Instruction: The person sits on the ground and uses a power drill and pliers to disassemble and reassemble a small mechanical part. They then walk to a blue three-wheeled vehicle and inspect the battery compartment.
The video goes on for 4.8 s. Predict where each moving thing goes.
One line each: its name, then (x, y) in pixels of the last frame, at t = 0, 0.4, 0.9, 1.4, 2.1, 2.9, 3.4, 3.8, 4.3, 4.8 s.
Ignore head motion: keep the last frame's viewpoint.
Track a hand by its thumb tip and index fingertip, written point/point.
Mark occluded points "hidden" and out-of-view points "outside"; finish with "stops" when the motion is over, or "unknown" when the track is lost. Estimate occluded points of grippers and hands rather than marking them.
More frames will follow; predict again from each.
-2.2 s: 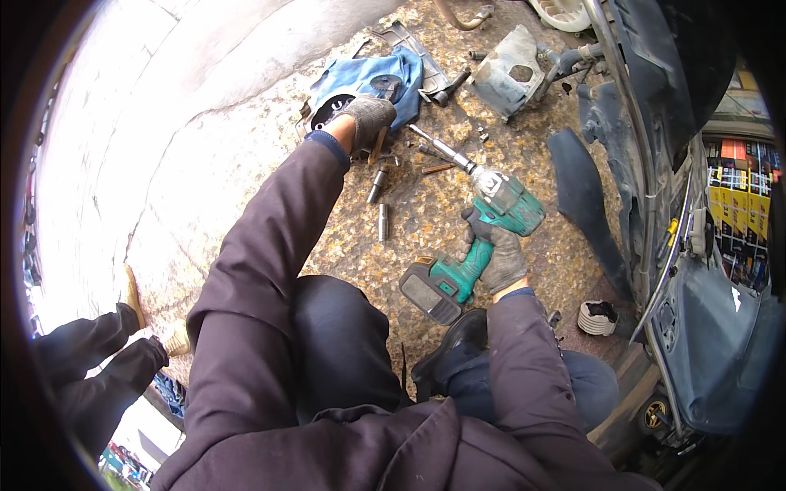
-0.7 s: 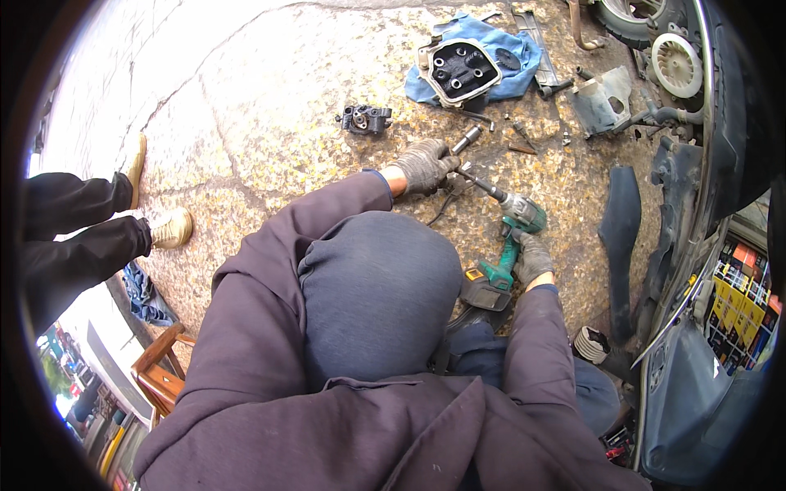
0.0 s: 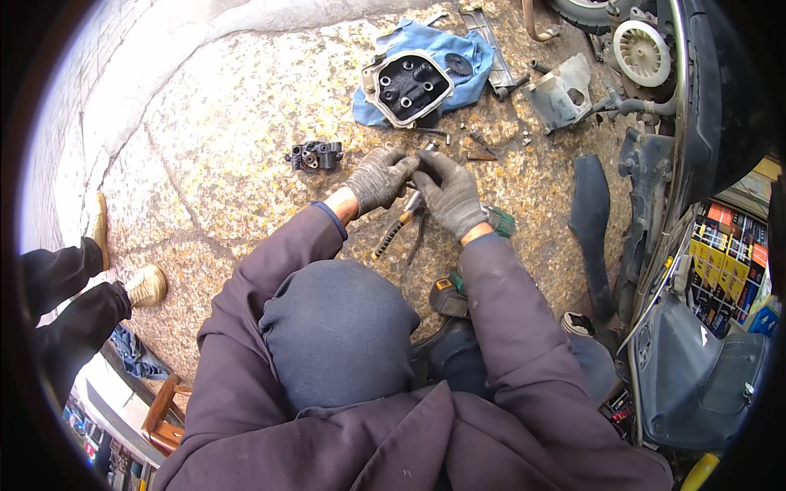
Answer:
green cordless impact driver: (489, 233) (489, 233) (480, 244) (466, 240) (380, 198) (147, 233) (136, 227) (139, 204) (251, 195) (272, 185)
black rocker arm and camshaft holder: (314, 156) (314, 156) (314, 156) (314, 156) (316, 156) (320, 155) (311, 120) (309, 103) (313, 102) (316, 95)
left hand: (411, 159)/(408, 171) (401, 170)/(400, 189) (378, 182)/(375, 193) (300, 177)/(283, 170) (324, 172)/(312, 140) (329, 168)/(317, 148) (319, 153)/(310, 142) (328, 126)/(300, 90) (329, 123)/(305, 96) (346, 112)/(302, 79)
right hand: (417, 178)/(422, 163) (464, 92)/(463, 87) (500, 232)/(515, 233) (460, 244)/(471, 226) (421, 195)/(448, 176) (361, 162)/(363, 124) (348, 161)/(359, 117) (352, 163)/(367, 121) (381, 201)/(395, 178) (382, 194)/(397, 164)

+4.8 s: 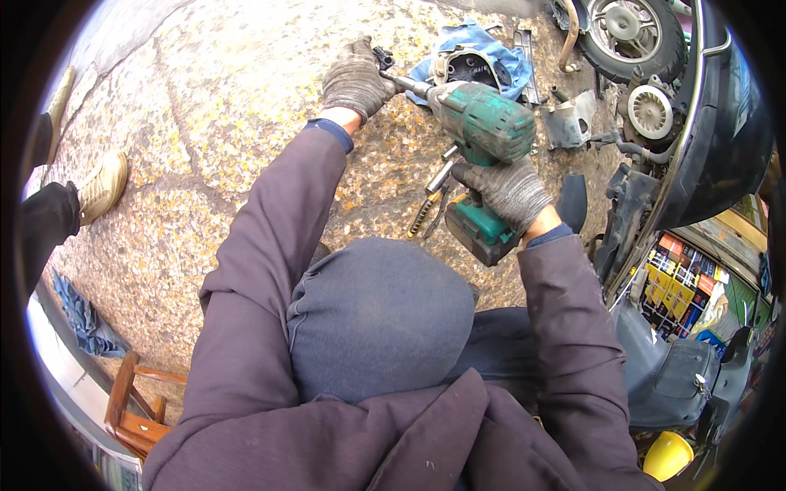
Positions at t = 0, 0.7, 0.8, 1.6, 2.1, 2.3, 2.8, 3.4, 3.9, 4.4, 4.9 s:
green cordless impact driver: (484, 145) (489, 78) (490, 78) (503, 124) (509, 135) (528, 132) (586, 189) (545, 221) (525, 212) stops
left hand: (399, 84)/(362, 38) (384, 78)/(364, 52) (384, 79)/(363, 51) (381, 77)/(379, 64) (380, 81)/(381, 71) (385, 80)/(383, 70) (469, 119)/(471, 114) (473, 176)/(468, 173) (508, 163)/(500, 163) (509, 130)/(505, 132) (407, 102)/(394, 101)
right hand: (453, 173)/(461, 149) (449, 94)/(425, 60) (459, 101)/(441, 66) (471, 152)/(478, 131) (476, 164)/(470, 143) (500, 164)/(490, 146) (581, 212)/(561, 185) (541, 241)/(523, 228) (515, 218)/(523, 214) (507, 130)/(505, 119) (503, 71)/(501, 62)

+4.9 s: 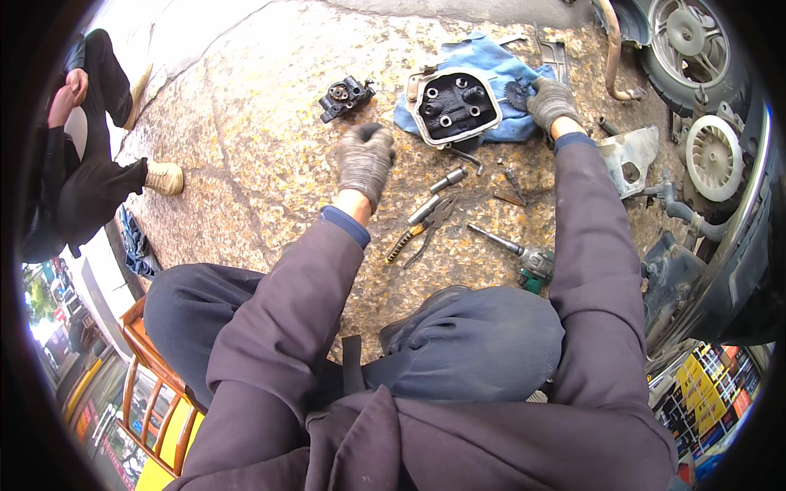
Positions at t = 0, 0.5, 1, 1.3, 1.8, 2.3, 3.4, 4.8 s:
black rocker arm and camshaft holder: (346, 97) (348, 93) (385, 108) (406, 115) (434, 147) (482, 195) (503, 210) (496, 213)
left hand: (386, 129)/(381, 126) (357, 109)/(333, 89) (352, 110)/(375, 112) (372, 121)/(408, 116) (395, 128)/(445, 118) (429, 145)/(453, 159) (433, 160)/(439, 165) (452, 171)/(455, 176)
right hand: (531, 94)/(534, 84) (509, 152)/(510, 148) (416, 147)/(435, 114) (417, 147)/(432, 108) (435, 175)/(460, 117) (519, 190)/(514, 166) (506, 204)/(523, 191) (509, 201)/(517, 187)

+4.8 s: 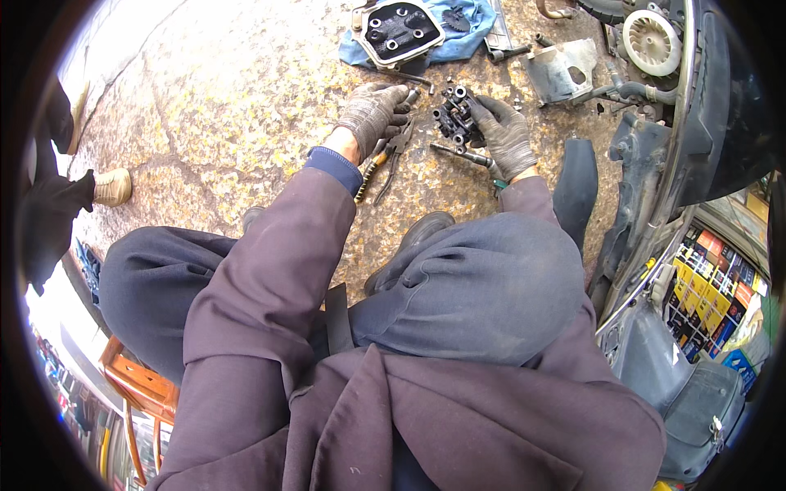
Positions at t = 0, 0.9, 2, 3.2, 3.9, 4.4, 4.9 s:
black rocker arm and camshaft holder: (458, 119) (459, 127) (432, 42) (397, 42) (324, 103) (349, 85) (289, 65)
left hand: (406, 88)/(409, 96) (407, 85)/(409, 91) (410, 21)/(421, 21) (403, 21)/(369, 27) (156, 43)/(157, 7) (116, 44)/(143, 23) (203, 35)/(201, 11)
right hand: (467, 109)/(471, 100) (469, 109)/(466, 107) (444, 84)/(441, 75) (430, 93)/(440, 66) (322, 111)/(327, 78) (345, 95)/(357, 71) (280, 47)/(292, 47)

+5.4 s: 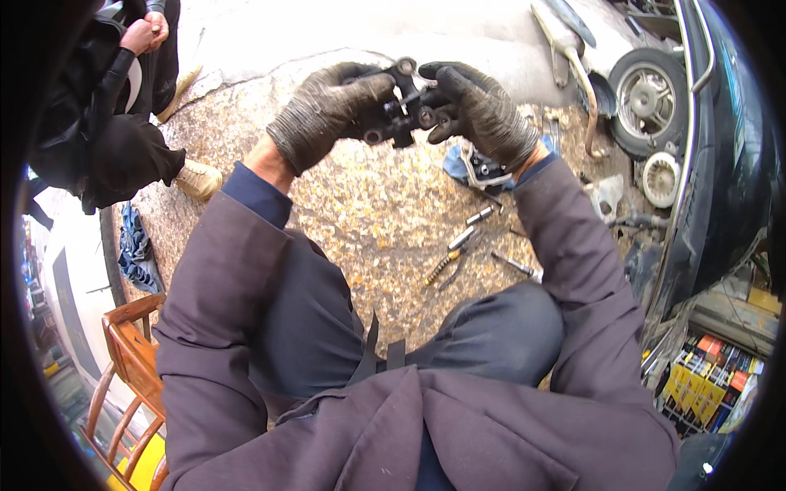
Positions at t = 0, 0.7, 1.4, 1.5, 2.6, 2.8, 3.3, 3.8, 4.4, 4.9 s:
black rocker arm and camshaft holder: (397, 104) (396, 115) (381, 98) (381, 97) (337, 63) (344, 66) (343, 93) (347, 118) (276, 90) (271, 85)
yellow-handled pliers: (447, 264) (447, 264) (471, 261) (473, 262) (401, 127) (403, 131) (408, 152) (399, 171) (435, 167) (425, 153)
left hand: (389, 83)/(392, 77) (378, 95)/(382, 93) (353, 71)/(375, 75) (354, 71)/(378, 76) (304, 51)/(324, 54) (311, 52)/(325, 60) (324, 61)/(346, 85) (345, 83)/(347, 100) (252, 67)/(260, 77) (246, 67)/(255, 76)
right hand: (442, 79)/(423, 82) (455, 269)/(470, 252) (470, 260)/(477, 258) (474, 261)/(480, 259) (433, 185)/(418, 153) (428, 186)/(414, 156) (426, 205)/(421, 170) (426, 216)/(417, 175) (460, 216)/(436, 187) (442, 191)/(424, 174)

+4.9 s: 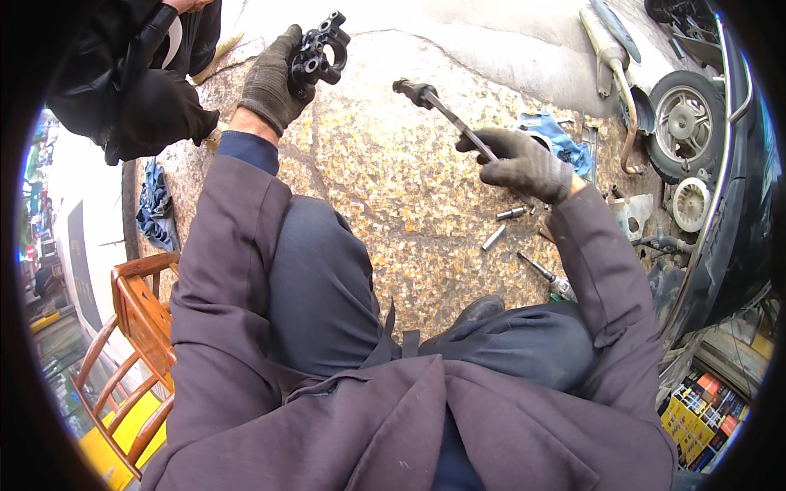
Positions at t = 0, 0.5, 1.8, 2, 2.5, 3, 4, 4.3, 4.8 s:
black rocker arm and camshaft holder: (319, 52) (325, 38) (352, 43) (343, 43) (349, 48) (346, 45) (418, 70) (423, 77) (430, 77)
yellow-handled pliers: (473, 137) (459, 198) (435, 264) (438, 248) (471, 233) stops
short metal camshaft: (414, 92) (397, 63) (397, 63) (397, 63) (397, 63) (397, 63) hidden hidden hidden
left hand: (295, 31)/(304, 41) (294, 20)/(309, 30) (301, 7)/outside (295, 8)/outside (298, 12)/(353, 4) (308, 18)/(352, 11) (388, 27)/(434, 41) (407, 54)/(431, 57) (402, 46)/(435, 61)
right hand: (483, 179)/(466, 161) (476, 213)/(463, 206) (462, 275)/(458, 262) (452, 259)/(449, 243) (428, 206)/(410, 182) (425, 180)/(405, 148) (442, 119)/(430, 89) (447, 103)/(436, 93) (457, 100)/(446, 97)

